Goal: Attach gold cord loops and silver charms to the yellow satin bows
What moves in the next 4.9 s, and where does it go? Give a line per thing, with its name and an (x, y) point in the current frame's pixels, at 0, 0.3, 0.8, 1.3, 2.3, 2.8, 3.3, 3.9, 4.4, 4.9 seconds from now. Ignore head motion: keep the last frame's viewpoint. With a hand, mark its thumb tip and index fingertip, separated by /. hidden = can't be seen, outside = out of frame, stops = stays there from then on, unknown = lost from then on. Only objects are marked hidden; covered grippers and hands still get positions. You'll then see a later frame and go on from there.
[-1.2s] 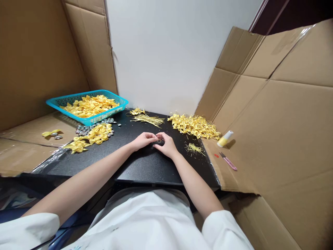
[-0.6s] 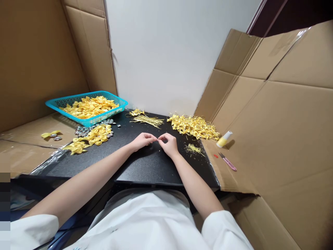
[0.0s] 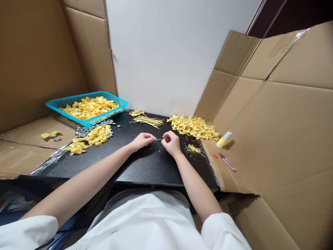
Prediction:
left hand: (157, 139)/(156, 142) (155, 137)/(156, 138) (161, 144)/(159, 143) stops
right hand: (164, 140)/(163, 139) (163, 138)/(165, 138) (160, 140)/(164, 139) (162, 136)/(164, 137) (160, 142)/(161, 140) stops

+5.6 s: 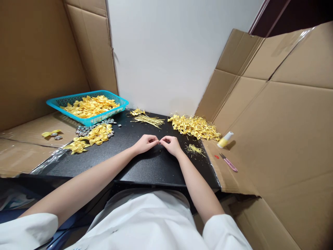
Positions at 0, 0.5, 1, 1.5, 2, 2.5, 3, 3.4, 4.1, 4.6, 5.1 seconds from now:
right hand: (160, 141)/(159, 143) (160, 142)/(159, 144) (159, 141)/(158, 145) (159, 140)/(159, 139) (165, 137)/(163, 138) (158, 143)/(157, 138) (162, 141)/(160, 137) (156, 147)/(157, 142) (161, 141)/(161, 144) stops

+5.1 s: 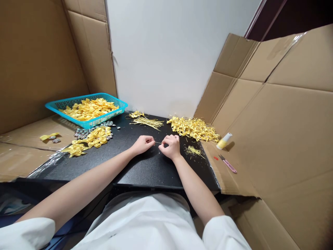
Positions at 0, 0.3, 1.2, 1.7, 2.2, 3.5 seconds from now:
left hand: (154, 142)/(154, 146) (157, 141)/(160, 135) (158, 144)/(155, 146) stops

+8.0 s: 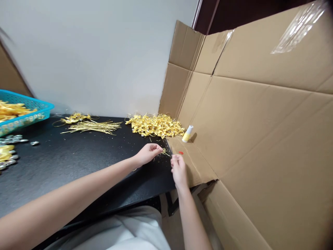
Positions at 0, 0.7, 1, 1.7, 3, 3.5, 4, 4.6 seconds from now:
gold cord: (167, 153) (117, 147) (121, 141) (122, 164) (106, 169) (109, 168) (107, 169) (106, 168)
yellow satin bow: hidden hidden hidden hidden (74, 147) (92, 148) (93, 153) (94, 158)
left hand: (166, 149)/(160, 153) (139, 114)/(135, 119) (110, 142)/(108, 148) (68, 200)/(86, 183) (81, 148)/(75, 144) (91, 151)/(87, 148) (92, 157)/(93, 147) (89, 163)/(96, 150)
right hand: (175, 154)/(173, 157) (143, 155)/(126, 165) (127, 131)/(124, 134) (138, 121)/(137, 126) (101, 153)/(107, 162) (107, 150)/(105, 153) (104, 155)/(101, 155) (102, 160)/(97, 163)

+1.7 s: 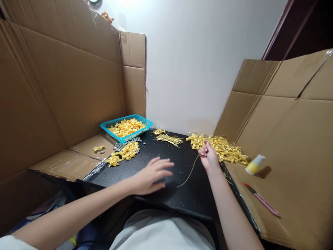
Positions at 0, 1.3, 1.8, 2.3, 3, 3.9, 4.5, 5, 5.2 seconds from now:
gold cord: (191, 172) (180, 171) (183, 170) (182, 171) (181, 169) (178, 163) stops
yellow satin bow: hidden (163, 149) (178, 152) (176, 156) (176, 159) (175, 159) (175, 160) stops
left hand: (163, 183)/(171, 176) (166, 151)/(163, 147) (177, 154)/(173, 151) (176, 159)/(175, 152) (175, 162)/(177, 154) (173, 162)/(175, 154) (173, 162)/(175, 154) (173, 164)/(175, 156) (174, 165)/(176, 158)
right hand: (206, 138)/(205, 142) (179, 158)/(180, 166) (184, 157)/(181, 158) (181, 159)/(178, 159) (180, 163)/(176, 164) (179, 164)/(176, 165) (179, 163)/(176, 165) stops

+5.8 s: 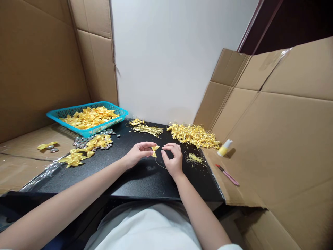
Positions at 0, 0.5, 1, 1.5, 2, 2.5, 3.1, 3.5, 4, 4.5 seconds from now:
gold cord: (159, 163) (158, 162) (165, 161) (169, 145) (168, 153) (167, 152) (165, 160) (162, 162) (159, 154) (159, 155)
yellow satin bow: (155, 151) (156, 154) (156, 157) (155, 157) (152, 157) (152, 153) stops
yellow satin bow: hidden hidden (136, 149) (136, 149) (136, 149) (117, 149) (116, 149) stops
silver charm: hidden hidden hidden hidden hidden hidden hidden (149, 139) (157, 146) (157, 147)
left hand: (155, 153)/(156, 146) (157, 157)/(160, 150) (156, 160)/(159, 153) (155, 158)/(158, 153) (153, 157)/(158, 156) (147, 149)/(144, 144) (135, 136)/(132, 131) (149, 136)/(149, 135) (156, 143)/(156, 139) (155, 142)/(155, 139)
right hand: (163, 150)/(161, 150) (156, 154)/(154, 156) (171, 138)/(169, 140) (199, 120)/(199, 121) (181, 130)/(182, 129) (177, 129)/(178, 127) (172, 132)/(170, 134) (158, 143)/(159, 143) (160, 145)/(159, 145) (160, 145)/(160, 146)

